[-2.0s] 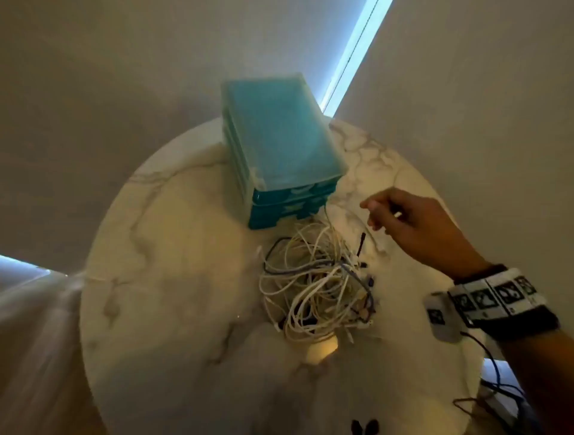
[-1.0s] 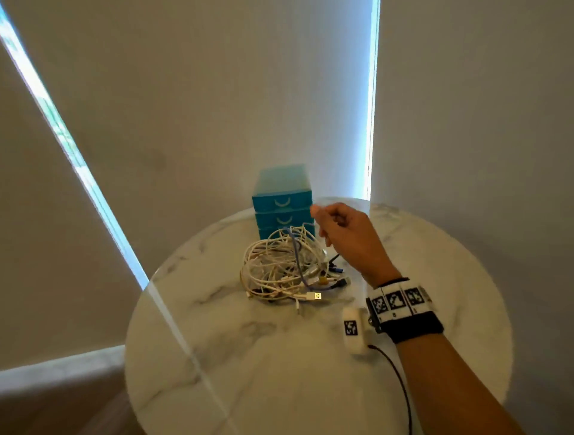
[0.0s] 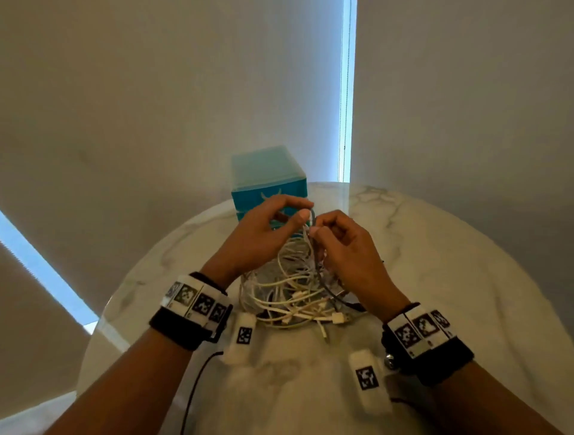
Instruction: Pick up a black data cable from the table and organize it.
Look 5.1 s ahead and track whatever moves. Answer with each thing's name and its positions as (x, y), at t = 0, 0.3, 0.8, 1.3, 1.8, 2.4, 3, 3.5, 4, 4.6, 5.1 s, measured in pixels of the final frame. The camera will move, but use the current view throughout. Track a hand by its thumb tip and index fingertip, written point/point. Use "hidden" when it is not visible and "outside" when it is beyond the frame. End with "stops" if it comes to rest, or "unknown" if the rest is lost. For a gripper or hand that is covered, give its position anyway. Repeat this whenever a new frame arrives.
black braided data cable: (315, 242) (324, 215) (326, 223) (319, 209) (322, 204) (294, 135) (287, 98) (380, 144) (371, 174) (306, 198) (370, 187)
tangled bunch of white cables: (287, 283) (287, 283) (287, 283) (287, 283) (287, 283) (291, 280) (288, 282) (299, 291) (303, 298) (293, 300) (298, 297)
left hand: (304, 215)/(309, 208) (305, 209)/(305, 214) (300, 217)/(301, 225) (280, 216)/(288, 231) (279, 217)/(285, 227) (267, 222)/(271, 228) (257, 160)/(252, 158) (290, 237)/(291, 223) (301, 250)/(305, 230) (249, 202)/(251, 201) (280, 219)/(279, 200)
right hand: (315, 228)/(314, 232) (340, 226)/(329, 228) (350, 239)/(347, 229) (346, 233)/(339, 220) (351, 228)/(344, 217) (327, 142)/(303, 139) (289, 221)/(286, 211) (339, 186)/(316, 200) (368, 172)/(335, 176) (278, 246)/(286, 229) (320, 202)/(314, 209)

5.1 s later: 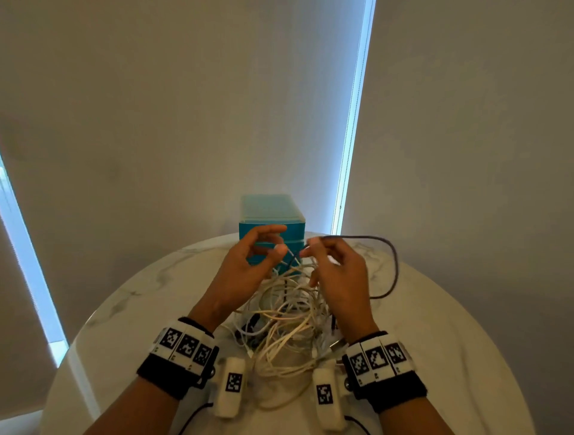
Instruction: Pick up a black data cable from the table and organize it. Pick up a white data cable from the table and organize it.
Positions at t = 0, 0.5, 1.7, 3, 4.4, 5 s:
black braided data cable: (359, 237) (367, 242) (359, 255) (272, 208) (234, 241) (124, 370)
left hand: (282, 248)/(283, 232) (289, 273)/(291, 262) (281, 251)/(286, 248) (188, 176)/(185, 178) (207, 232)/(207, 233) (266, 233)/(278, 250)
right hand: (317, 239)/(310, 244) (337, 230)/(326, 229) (283, 265)/(280, 265) (359, 227)/(358, 220) (313, 251)/(312, 241) (327, 250)/(335, 263)

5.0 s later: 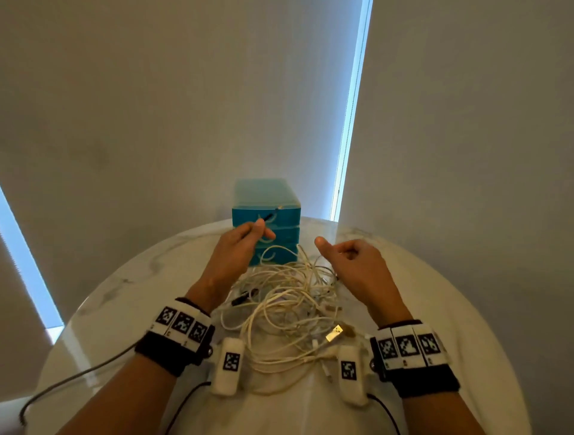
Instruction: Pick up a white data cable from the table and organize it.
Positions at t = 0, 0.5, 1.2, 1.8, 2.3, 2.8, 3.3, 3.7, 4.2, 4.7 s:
black braided data cable: (112, 361) (111, 361) (107, 361) (98, 363) (102, 374) (84, 378) (89, 383) (84, 381) (82, 384) (75, 384)
white data cable: (318, 258) (330, 236) (288, 236) (328, 240) (318, 235) (268, 239) (315, 239) (306, 210) (280, 251) (295, 245)
tangled bunch of white cables: (287, 314) (281, 315) (266, 316) stops
left hand: (259, 219)/(271, 237) (295, 292)/(293, 272) (289, 246)/(287, 224) (265, 233)/(262, 233) (305, 268)/(305, 260) (233, 216)/(242, 210) (288, 256)/(297, 262) (266, 236)/(280, 242) (262, 227)/(286, 263) (269, 245)/(279, 238)
right hand: (321, 236)/(330, 250) (349, 216)/(337, 215) (301, 237)/(285, 247) (335, 220)/(323, 216) (339, 220)/(326, 215) (247, 290)/(241, 306) (343, 224)/(323, 226) (322, 241)/(341, 234) (292, 250)/(276, 257) (323, 232)/(300, 235)

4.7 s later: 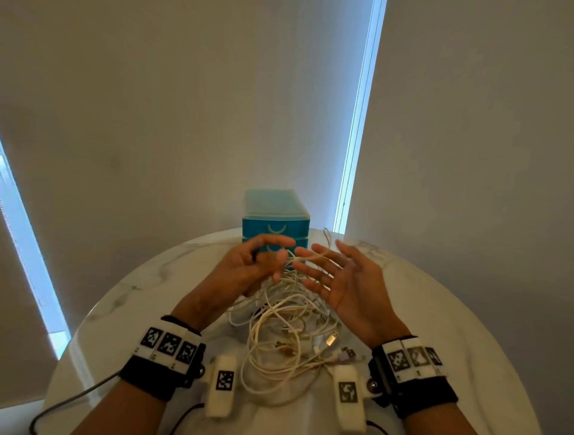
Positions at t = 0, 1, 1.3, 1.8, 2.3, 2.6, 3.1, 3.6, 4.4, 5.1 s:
black braided data cable: (90, 390) (94, 398) (92, 398) (96, 391) (91, 397) (95, 400) (89, 396) (94, 393) (179, 290) (184, 299)
white data cable: (307, 257) (309, 262) (340, 227) (274, 261) (299, 263) (314, 256) (312, 295) (289, 263) (292, 214) (242, 234)
left hand: (282, 255)/(291, 249) (296, 268)/(312, 271) (269, 236)/(286, 249) (272, 229)/(302, 254) (305, 268)/(304, 313) (309, 279)/(290, 322) (268, 231)/(281, 241) (281, 243)/(291, 252) (154, 229)/(140, 229) (164, 189)/(180, 214)
right hand: (336, 245)/(311, 247) (326, 247)/(308, 253) (351, 232)/(340, 233) (284, 291)/(267, 297) (319, 244)/(288, 262) (336, 237)/(317, 234) (309, 263)/(289, 265) (296, 259)/(293, 248) (370, 236)/(358, 213) (302, 279)/(292, 268)

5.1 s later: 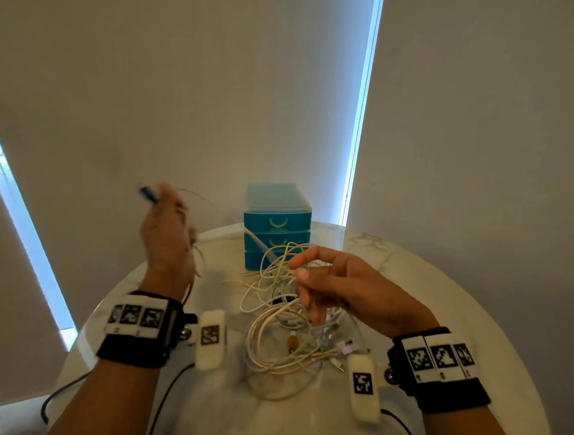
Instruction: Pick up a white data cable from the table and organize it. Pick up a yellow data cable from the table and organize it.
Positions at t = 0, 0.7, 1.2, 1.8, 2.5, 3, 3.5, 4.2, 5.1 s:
black braided data cable: (187, 294) (103, 377) (79, 380) (89, 369) (92, 372) (180, 167) (167, 128) (97, 333) (109, 343)
white data cable: (242, 229) (312, 244) (263, 221) (272, 207) (269, 221) (303, 167) (223, 251) (272, 235) (133, 314)
left hand: (163, 185)/(180, 210) (306, 251)/(308, 258) (244, 219)/(245, 228) (257, 224)/(260, 237) (270, 226)/(265, 223) (182, 179)/(191, 182) (163, 141)/(172, 144) (258, 231)/(262, 241) (258, 216)/(257, 251)
right hand: (303, 272)/(293, 262) (325, 239)/(319, 244) (321, 271)/(308, 254) (321, 173)/(313, 167) (259, 215)/(277, 207) (335, 174)/(361, 174) (199, 231)/(201, 217) (277, 218)/(282, 215) (322, 270)/(329, 287)

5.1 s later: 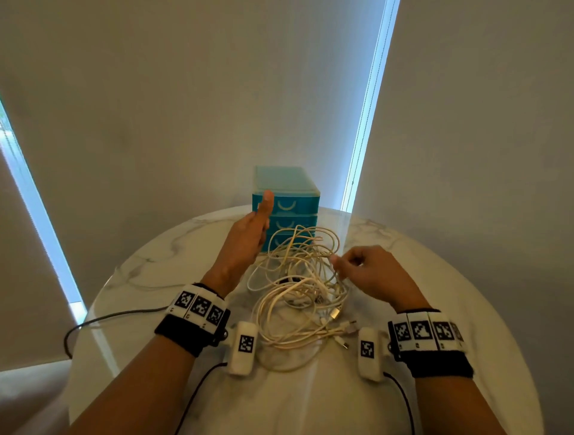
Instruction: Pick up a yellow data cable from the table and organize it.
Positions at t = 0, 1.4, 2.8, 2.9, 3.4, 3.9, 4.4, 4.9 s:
white data cable: (148, 286) (141, 290) (256, 229) (252, 224) (262, 235) (241, 216) (244, 217) (230, 213)
pale yellow data cable: (325, 253) (352, 231) (291, 270) (285, 263) (335, 227) (297, 231) (304, 208) (290, 187)
left hand: (271, 196)/(267, 231) (306, 247)/(305, 251) (288, 231)/(287, 240) (285, 227)/(285, 234) (289, 229)/(291, 242) (267, 205)/(278, 214) (266, 206)/(277, 223) (256, 191)/(279, 209)
right hand: (330, 252)/(336, 270) (377, 211)/(378, 200) (287, 259)/(284, 261) (309, 234)/(294, 250) (379, 212)/(362, 213) (309, 235)/(302, 242) (332, 220)/(327, 219) (292, 245)/(295, 237)

